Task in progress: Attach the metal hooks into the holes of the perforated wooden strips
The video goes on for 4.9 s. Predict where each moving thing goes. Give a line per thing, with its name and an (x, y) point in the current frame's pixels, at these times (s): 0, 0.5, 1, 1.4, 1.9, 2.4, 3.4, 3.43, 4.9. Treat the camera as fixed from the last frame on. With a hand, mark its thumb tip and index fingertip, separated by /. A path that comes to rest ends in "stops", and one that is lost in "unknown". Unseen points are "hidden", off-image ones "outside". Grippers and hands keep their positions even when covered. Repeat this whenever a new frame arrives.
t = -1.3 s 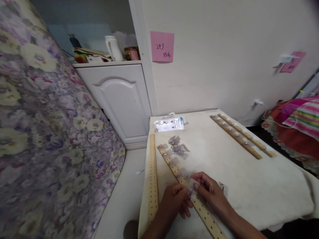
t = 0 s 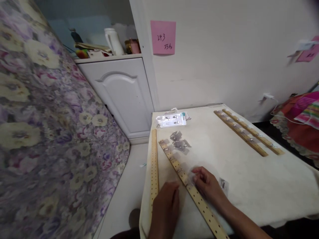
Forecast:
perforated wooden strip with hooks: (188, 185) (189, 184) (191, 185) (191, 185) (190, 185) (190, 185) (190, 186) (190, 186) (198, 195)
metal hook with clear pad: (224, 185) (224, 185) (224, 185) (224, 185) (224, 185) (224, 185) (224, 185) (224, 185) (219, 210)
left hand: (177, 191)/(182, 188) (187, 205)/(190, 190) (188, 205)/(190, 190) (188, 206)/(191, 190) (188, 205)/(190, 191) (187, 205)/(190, 190) (184, 207)/(189, 191) (185, 207)/(189, 191) (221, 214)/(224, 217)
right hand: (194, 178)/(193, 174) (194, 179)/(192, 174) (195, 178)/(193, 174) (195, 178)/(193, 175) (195, 178)/(193, 174) (195, 179)/(193, 175) (196, 179)/(193, 175) (196, 179)/(194, 175) (231, 214)/(233, 215)

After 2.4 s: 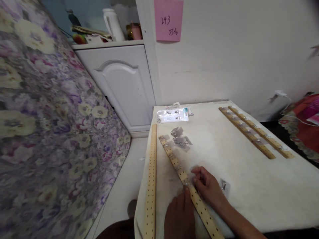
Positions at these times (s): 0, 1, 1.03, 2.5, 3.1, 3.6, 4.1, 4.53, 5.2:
perforated wooden strip with hooks: (189, 185) (188, 186) (189, 186) (196, 197) stops
metal hook with clear pad: (225, 187) (225, 187) (225, 187) (220, 217) (235, 234) (221, 229) (203, 203) (201, 203) (201, 208)
left hand: (184, 204)/(188, 189) (181, 207)/(187, 190) (181, 207)/(187, 190) (222, 222)/(224, 223) outside outside (201, 231)/(202, 226) (197, 224)/(201, 214) (194, 224)/(200, 208)
right hand: (194, 178)/(192, 174) (195, 179)/(193, 174) (196, 179)/(193, 174) (233, 223)/(235, 224) (240, 221)/(242, 221) (232, 230)/(227, 223) (211, 201)/(209, 205) (207, 198)/(205, 200) (205, 196)/(206, 199)

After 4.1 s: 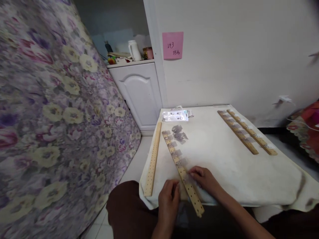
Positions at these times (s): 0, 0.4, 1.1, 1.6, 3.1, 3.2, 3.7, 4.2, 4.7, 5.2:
left hand: (179, 186)/(181, 185) (178, 186)/(182, 181) (177, 187)/(182, 178) (177, 186)/(182, 178) (177, 184)/(183, 177) (177, 185)/(183, 177) (175, 175)/(175, 165) (176, 171)/(177, 162) stops
right hand: (191, 174)/(189, 177) (189, 173)/(188, 174) (188, 171)/(189, 173) (188, 172)/(189, 174) (186, 174)/(188, 173) (186, 174)/(188, 172) (188, 160)/(188, 158) (186, 162)/(185, 159) stops

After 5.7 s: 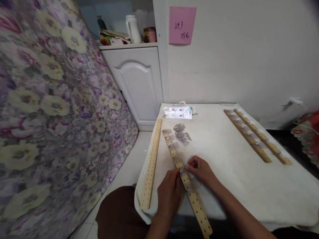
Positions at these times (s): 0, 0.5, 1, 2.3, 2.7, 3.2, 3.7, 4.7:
metal hook with clear pad: hidden hidden hidden (208, 178) (205, 207) (202, 210) stops
left hand: (179, 178)/(181, 170) (178, 177)/(181, 169) (177, 178)/(177, 169) (177, 184)/(177, 178) (192, 222)/(194, 218) (200, 219)/(202, 225) (198, 214)/(201, 223) (198, 211)/(202, 223)
right hand: (187, 167)/(189, 166) (187, 168)/(189, 165) (193, 157)/(193, 158) (217, 177)/(220, 183) (211, 207)/(216, 212) (208, 206)/(212, 211) stops

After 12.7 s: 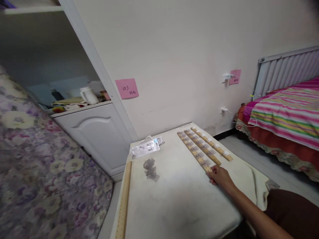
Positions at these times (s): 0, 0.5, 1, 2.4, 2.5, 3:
bare perforated wooden strip: (124, 200) (124, 200) (124, 200) (181, 209) (174, 207) (160, 214)
right hand: (208, 173)/(210, 173) (212, 175)/(214, 174) (203, 197)/(207, 202) (192, 224)/(184, 218) (196, 235)/(187, 217) (188, 235)/(183, 216)

